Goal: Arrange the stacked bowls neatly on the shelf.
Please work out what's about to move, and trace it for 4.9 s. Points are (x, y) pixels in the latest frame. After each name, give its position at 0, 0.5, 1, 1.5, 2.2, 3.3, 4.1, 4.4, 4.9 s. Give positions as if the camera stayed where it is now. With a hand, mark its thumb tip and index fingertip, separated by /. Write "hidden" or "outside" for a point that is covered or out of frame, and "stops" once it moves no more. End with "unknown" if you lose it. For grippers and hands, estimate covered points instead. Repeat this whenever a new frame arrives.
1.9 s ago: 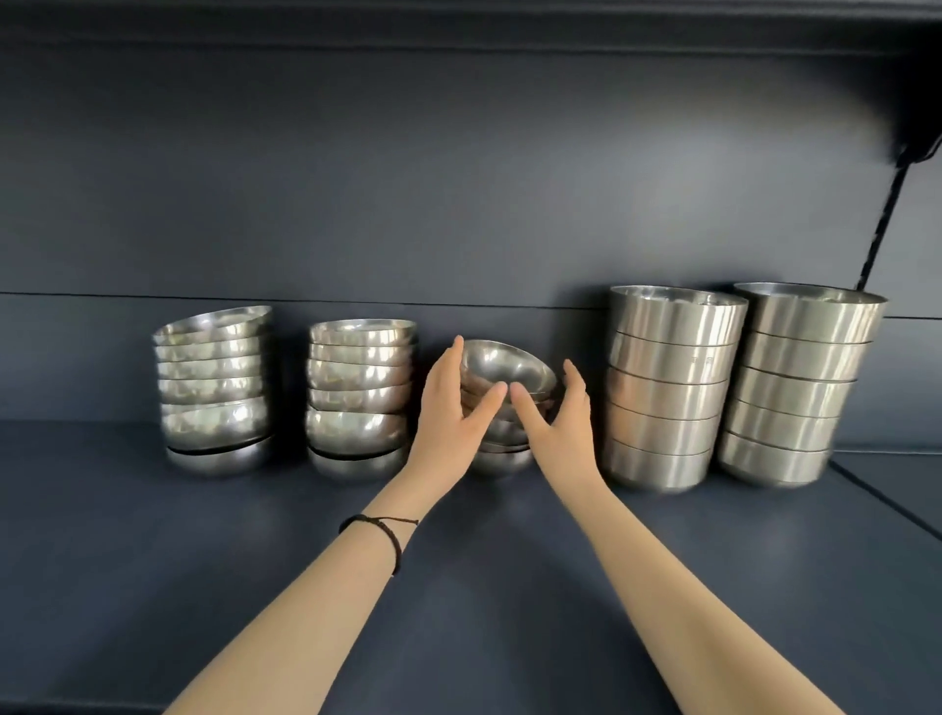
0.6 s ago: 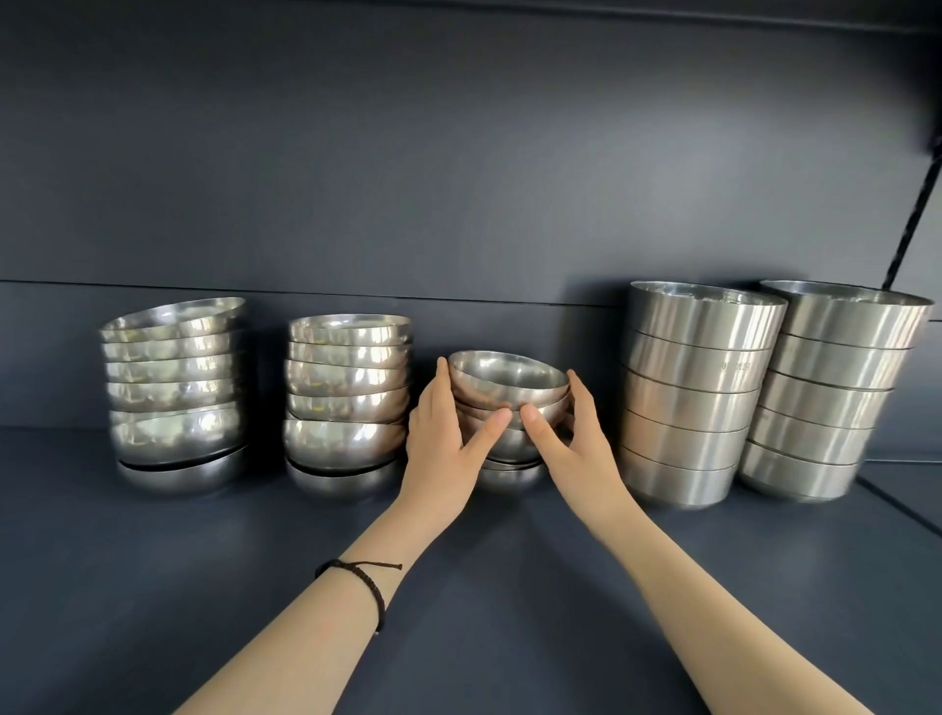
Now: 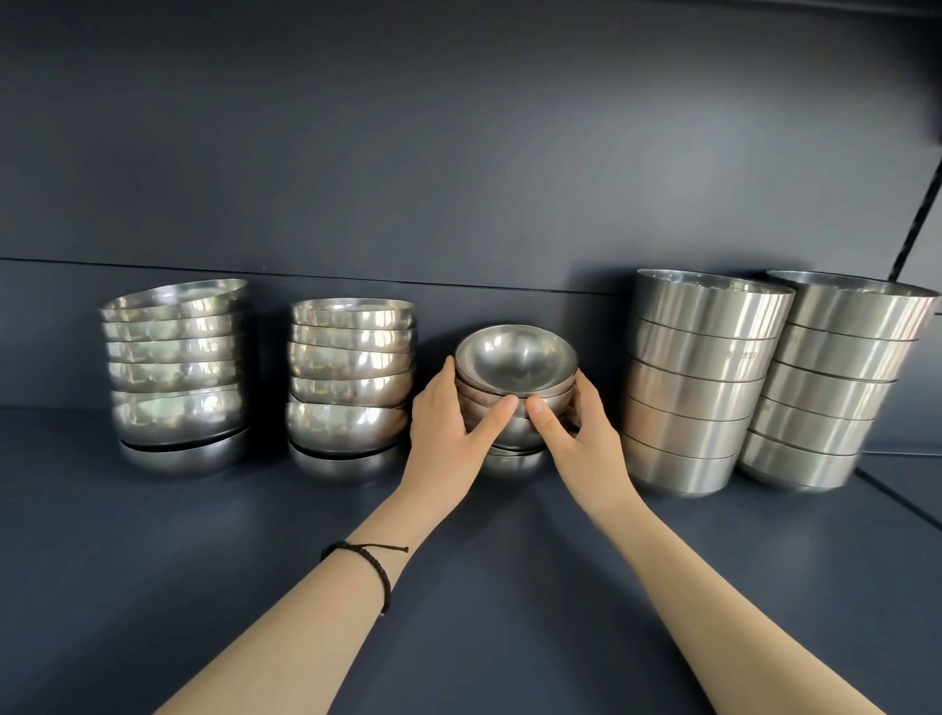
left hand: (518, 391)/(480, 359) (511, 391)/(477, 361) (521, 393)/(486, 375) (512, 396)/(491, 372) (511, 395)/(485, 368) (516, 419)/(449, 355) (514, 414)/(436, 347) (512, 410)/(446, 342) (511, 409)/(441, 336)
right hand: (527, 402)/(558, 370) (527, 406)/(556, 373) (522, 401)/(545, 376) (515, 408)/(536, 376) (505, 428)/(564, 358) (500, 449)/(571, 350) (509, 433)/(589, 336) (509, 429)/(569, 342) (510, 428)/(569, 343)

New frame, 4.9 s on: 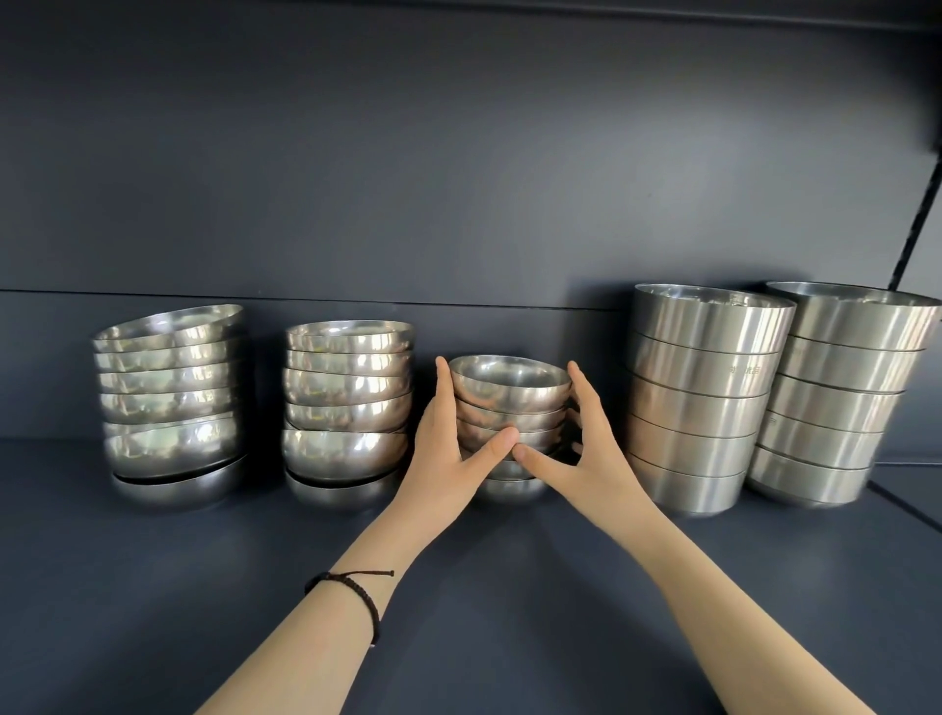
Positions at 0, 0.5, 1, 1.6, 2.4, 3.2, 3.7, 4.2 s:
left hand: (512, 430)/(439, 356) (507, 416)/(445, 369) (510, 446)/(487, 407) (524, 462)/(476, 391) (489, 401)/(446, 356) (531, 467)/(455, 380) (516, 470)/(479, 395) (507, 439)/(467, 397)
right hand: (511, 450)/(569, 361) (515, 452)/(574, 359) (509, 457)/(580, 359) (508, 479)/(576, 366) (531, 435)/(566, 359) (511, 467)/(581, 365) (513, 461)/(580, 368) (514, 449)/(581, 371)

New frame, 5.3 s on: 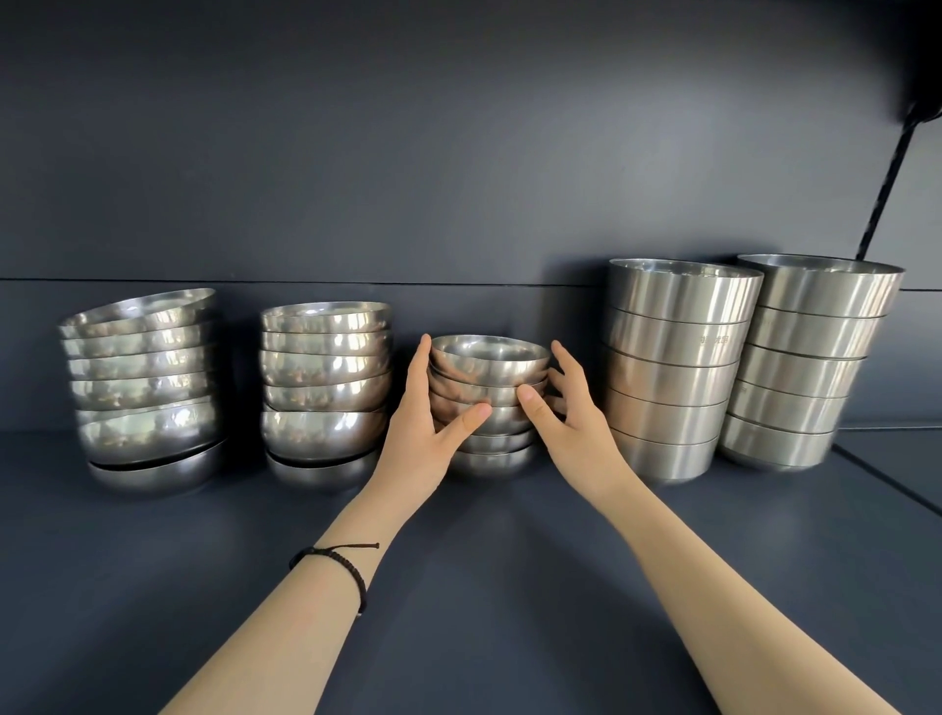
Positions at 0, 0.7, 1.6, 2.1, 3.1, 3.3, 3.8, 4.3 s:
left hand: (485, 404)/(428, 333) (485, 411)/(425, 340) (500, 452)/(427, 357) (466, 464)/(435, 382) (244, 426)/(235, 342) (273, 357)/(238, 294) (297, 327)/(270, 308) (296, 341)/(265, 310)
right hand: (522, 390)/(555, 339) (519, 399)/(552, 342) (493, 460)/(554, 335) (532, 441)/(563, 340) (303, 436)/(335, 352) (324, 360)/(381, 293) (337, 320)/(398, 301) (341, 341)/(374, 317)

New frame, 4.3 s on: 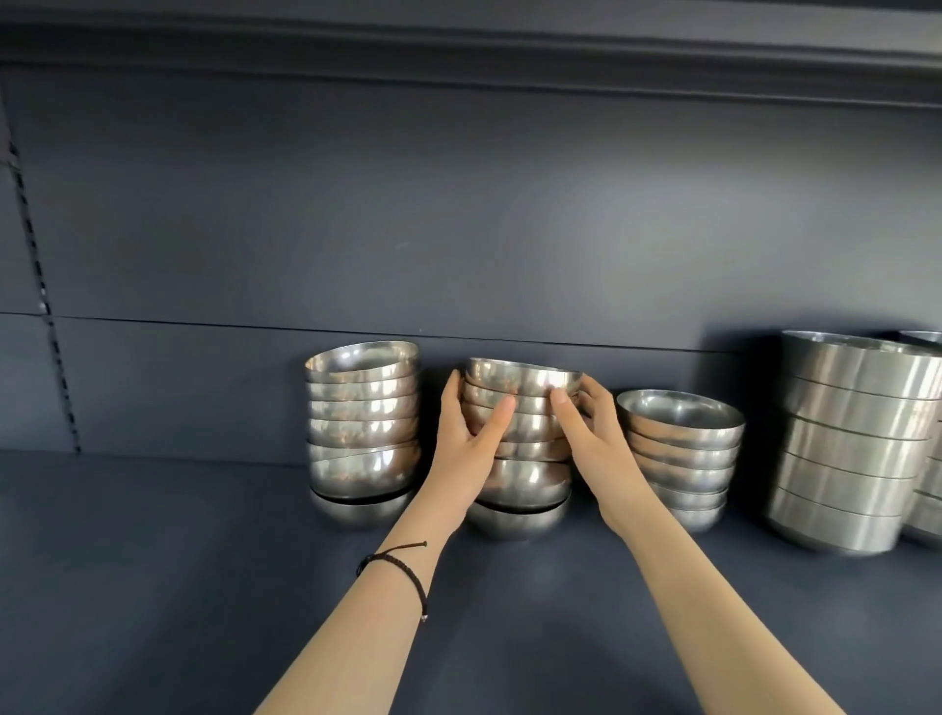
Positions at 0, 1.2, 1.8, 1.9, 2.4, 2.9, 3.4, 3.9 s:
left hand: (521, 395)/(464, 364) (517, 426)/(481, 384) (524, 431)/(478, 390) (503, 419)/(477, 389) (506, 438)/(471, 394) (515, 426)/(473, 389) (516, 424)/(473, 381) (520, 445)/(475, 385)
right hand: (549, 396)/(567, 375) (529, 428)/(547, 397) (529, 444)/(559, 397) (534, 433)/(560, 393) (533, 451)/(561, 388) (534, 441)/(567, 389) (526, 482)/(567, 398) (523, 494)/(570, 392)

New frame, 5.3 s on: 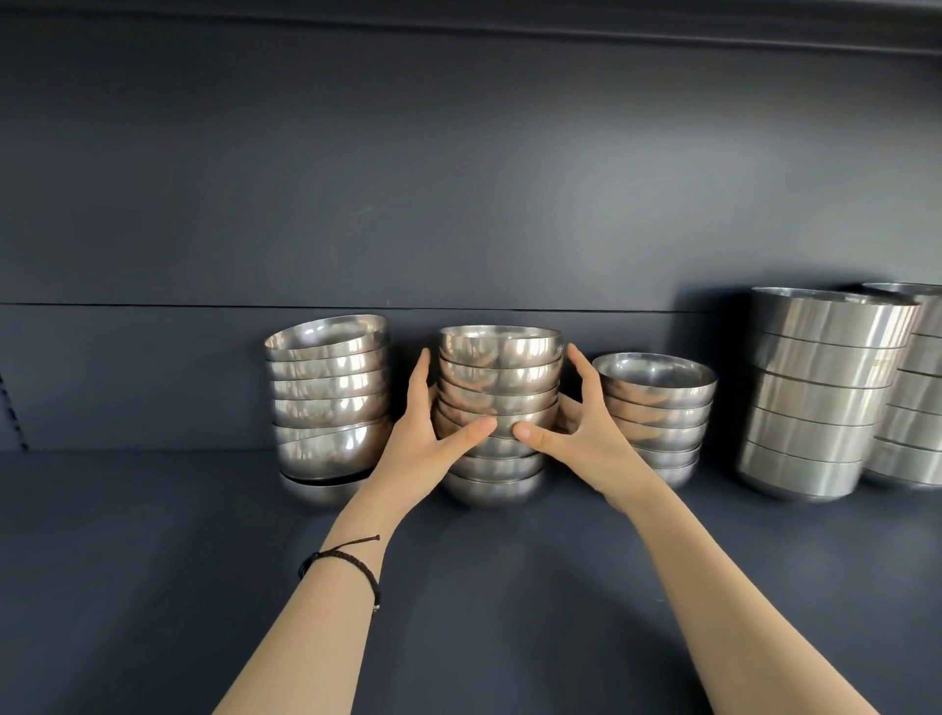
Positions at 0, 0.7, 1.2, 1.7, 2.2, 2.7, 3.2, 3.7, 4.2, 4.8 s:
left hand: (489, 420)/(427, 349) (488, 415)/(433, 342) (487, 415)/(434, 348) (485, 397)/(456, 360) (494, 392)/(440, 336) (482, 381)/(441, 320) (476, 379)/(432, 321) (485, 398)/(433, 334) (476, 364)/(445, 314) (498, 396)/(430, 350)
right hand: (508, 431)/(561, 345) (504, 435)/(561, 349) (523, 405)/(565, 343) (523, 420)/(569, 344) (532, 401)/(576, 338) (530, 387)/(559, 325) (514, 395)/(558, 320) (502, 411)/(566, 321) (538, 372)/(554, 321) (501, 431)/(556, 340)

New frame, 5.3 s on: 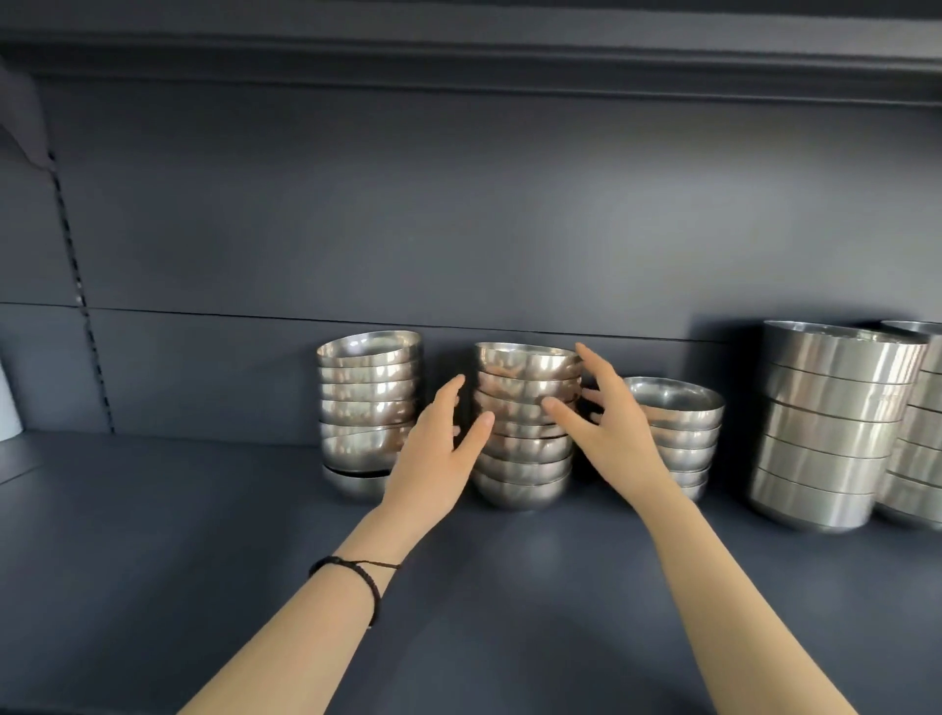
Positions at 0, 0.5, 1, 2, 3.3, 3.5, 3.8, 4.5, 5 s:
left hand: (489, 414)/(463, 373) (347, 471)/(344, 463) (282, 455)/(285, 403) (351, 378)/(334, 350) (349, 386)/(341, 374) (347, 387)/(341, 381) (349, 394)/(344, 380) (362, 433)/(342, 376) (357, 421)/(331, 358)
right hand: (544, 401)/(579, 340) (502, 423)/(507, 374) (346, 451)/(386, 400) (368, 368)/(424, 350) (360, 422)/(407, 386) (353, 432)/(416, 384) (360, 426)/(405, 388) (359, 447)/(404, 388) (345, 460)/(430, 369)

